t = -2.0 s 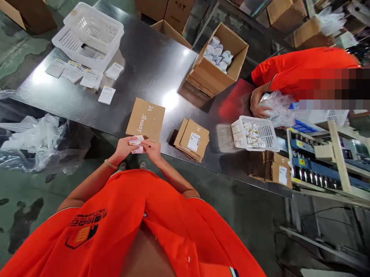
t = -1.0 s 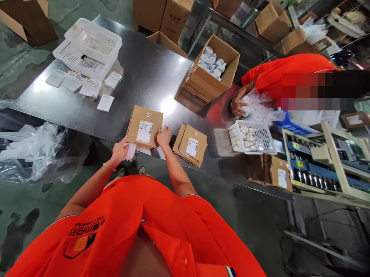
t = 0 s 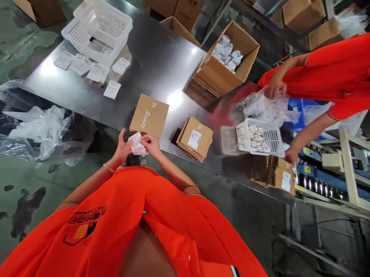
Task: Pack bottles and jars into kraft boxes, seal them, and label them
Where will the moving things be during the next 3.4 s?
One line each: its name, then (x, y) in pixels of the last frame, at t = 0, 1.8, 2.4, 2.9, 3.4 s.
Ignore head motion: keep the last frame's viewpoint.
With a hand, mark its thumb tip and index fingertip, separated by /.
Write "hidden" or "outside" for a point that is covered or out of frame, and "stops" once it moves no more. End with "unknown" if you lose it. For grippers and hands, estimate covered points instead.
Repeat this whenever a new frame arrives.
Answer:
flat kraft box with script logo: (150, 116) (150, 116) (157, 117) (197, 135) (197, 135)
white printed label: (138, 146) (148, 122) (157, 122) (194, 138) (194, 138)
right hand: (137, 141)/(142, 140) (155, 114)/(160, 108) (172, 126)/(171, 125) (153, 147)/(155, 144) (138, 142)/(140, 141)

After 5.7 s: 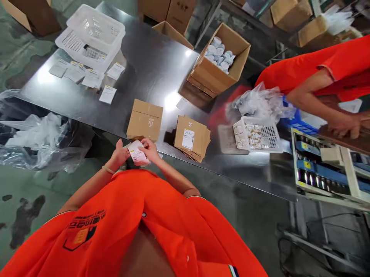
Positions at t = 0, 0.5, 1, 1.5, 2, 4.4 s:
flat kraft box: (145, 120) (145, 120) (145, 120) (147, 121) (194, 134) hidden
flat kraft box: hidden hidden hidden hidden (145, 120) (190, 124)
white printed label: (138, 153) (139, 144) (144, 126) (147, 126) (193, 138) hidden
left hand: (128, 139)/(129, 140) (143, 146)/(140, 140) unknown
right hand: (137, 149)/(139, 146) (143, 140)/(142, 142) (148, 118)/(151, 111) (160, 126)/(160, 126) (165, 139)/(167, 138) (200, 131)/(202, 131)

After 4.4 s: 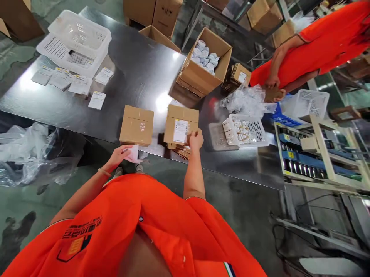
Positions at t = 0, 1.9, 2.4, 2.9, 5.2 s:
label backing strip: (132, 154) (125, 155) (129, 156) (130, 156) (128, 161)
flat kraft box: (182, 125) (189, 137) (189, 137) hidden hidden
flat kraft box: (137, 125) (138, 126) (174, 122) (184, 133) (184, 133)
white printed label: hidden hidden hidden (135, 163) (135, 131)
left hand: (133, 152)/(133, 148) (126, 145)/(122, 140) (131, 148)/(129, 146) unknown
right hand: (192, 131)/(194, 131) (147, 128)/(150, 122) (186, 128)/(184, 129) (128, 154)/(130, 151) (135, 127)/(137, 117)

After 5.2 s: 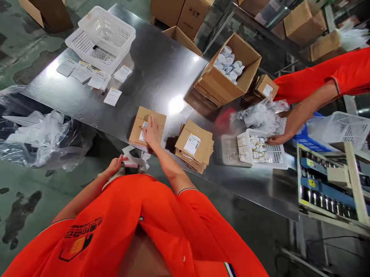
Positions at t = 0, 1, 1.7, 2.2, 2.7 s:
label backing strip: (133, 160) (141, 151) (142, 156) (139, 156) (130, 164)
white printed label: (144, 132) (201, 145) stops
white printed label: hidden hidden (143, 159) (145, 140) (144, 132)
left hand: (127, 154)/(127, 160) (141, 153)/(138, 142) (144, 153)/(141, 145) (143, 155)/(140, 155) (130, 160)/(126, 166)

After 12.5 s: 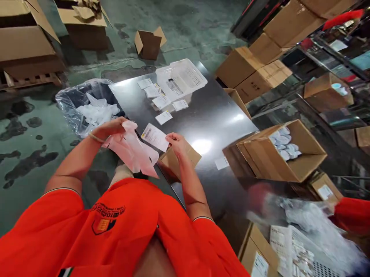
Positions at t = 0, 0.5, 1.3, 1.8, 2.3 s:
label backing strip: (132, 150) (96, 96) hidden hidden hidden
white printed label: (156, 137) (148, 114) (192, 167) (221, 231) (220, 239)
left hand: (130, 130)/(129, 131) (96, 98)/(92, 99) (211, 166)/(206, 156) (246, 242)/(240, 235) (247, 257)/(239, 250)
right hand: (164, 137)/(166, 139) (153, 114)/(156, 120) (193, 175)/(191, 180) (251, 243)/(245, 239) (247, 254)/(238, 245)

